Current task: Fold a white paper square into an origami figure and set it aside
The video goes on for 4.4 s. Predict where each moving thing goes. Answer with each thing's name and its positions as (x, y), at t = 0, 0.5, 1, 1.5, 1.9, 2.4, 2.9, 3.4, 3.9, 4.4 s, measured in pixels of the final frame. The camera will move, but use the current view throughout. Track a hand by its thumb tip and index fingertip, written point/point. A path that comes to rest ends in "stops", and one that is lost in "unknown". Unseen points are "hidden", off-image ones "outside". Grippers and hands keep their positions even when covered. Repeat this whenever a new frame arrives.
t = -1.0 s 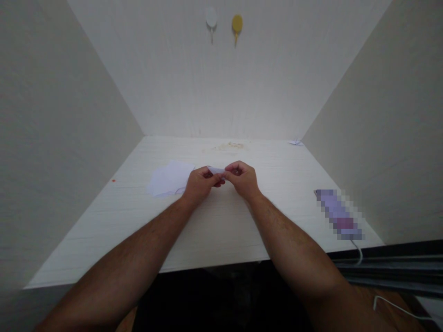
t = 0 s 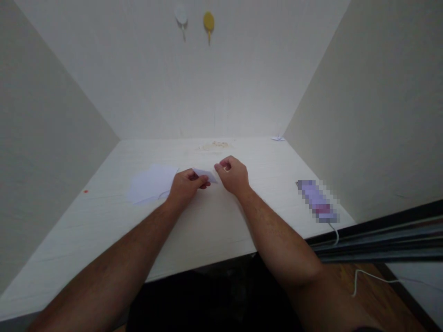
right hand: (218, 164)/(222, 166) (261, 173)/(269, 169) (274, 171)/(283, 165) (215, 165)/(213, 163) (209, 172)/(208, 170) (208, 172)/(206, 171) (209, 173)/(207, 172) (209, 173)/(209, 175) (207, 174)/(206, 177) (208, 173)/(204, 177)

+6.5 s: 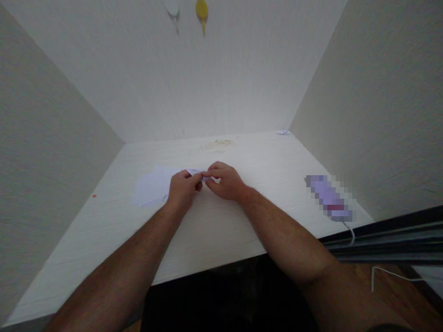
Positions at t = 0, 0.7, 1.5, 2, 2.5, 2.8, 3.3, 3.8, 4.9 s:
right hand: (207, 180)/(200, 176) (206, 174)/(212, 175) (208, 175)/(212, 176) (206, 174)/(213, 175) (208, 174)/(211, 177) (209, 175)/(212, 178) stops

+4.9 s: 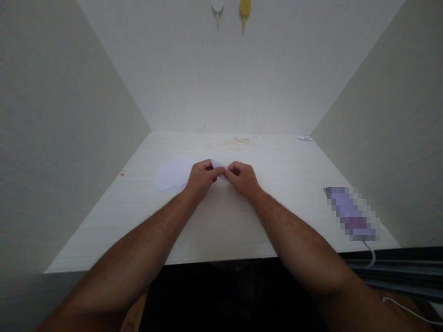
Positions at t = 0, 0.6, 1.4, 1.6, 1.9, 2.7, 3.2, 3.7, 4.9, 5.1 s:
left hand: (226, 168)/(221, 171) (224, 165)/(220, 170) (225, 168)/(221, 168) (223, 171)/(225, 166) (225, 169)/(224, 162) (225, 171)/(222, 175) (222, 169)/(223, 174) (223, 170)/(223, 173) (224, 170)/(223, 169) (226, 169)/(223, 169)
right hand: (223, 171)/(230, 176) (224, 168)/(229, 173) (226, 164)/(227, 168) (228, 162)/(229, 165) (228, 169)/(231, 165) (226, 169)/(227, 172) (228, 169)/(224, 171) (229, 171)/(225, 173) (225, 169)/(228, 169) (225, 169)/(228, 168)

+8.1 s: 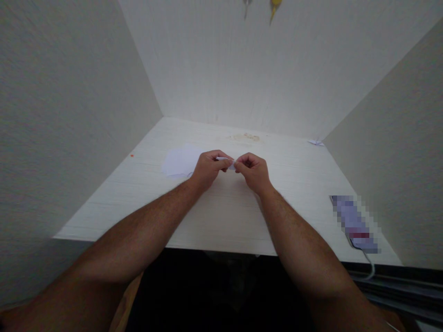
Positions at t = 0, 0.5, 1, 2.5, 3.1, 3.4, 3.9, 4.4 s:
left hand: (233, 162)/(231, 162) (231, 161)/(232, 159) (233, 162)/(232, 159) (233, 164)/(230, 163) (230, 160)/(229, 160) (230, 160)/(229, 160) stops

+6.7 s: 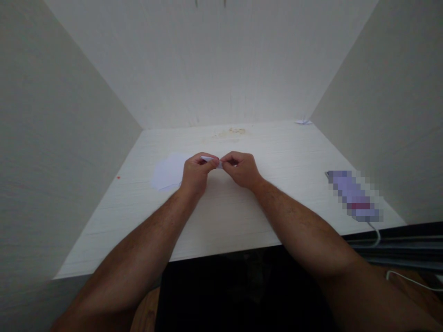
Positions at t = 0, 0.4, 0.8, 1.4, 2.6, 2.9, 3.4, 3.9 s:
right hand: (223, 163)/(220, 164) (222, 161)/(222, 163) (223, 161)/(225, 162) (222, 160)/(225, 162) (222, 161)/(226, 159) (222, 160)/(227, 159) (223, 160)/(227, 157) (223, 160)/(222, 157)

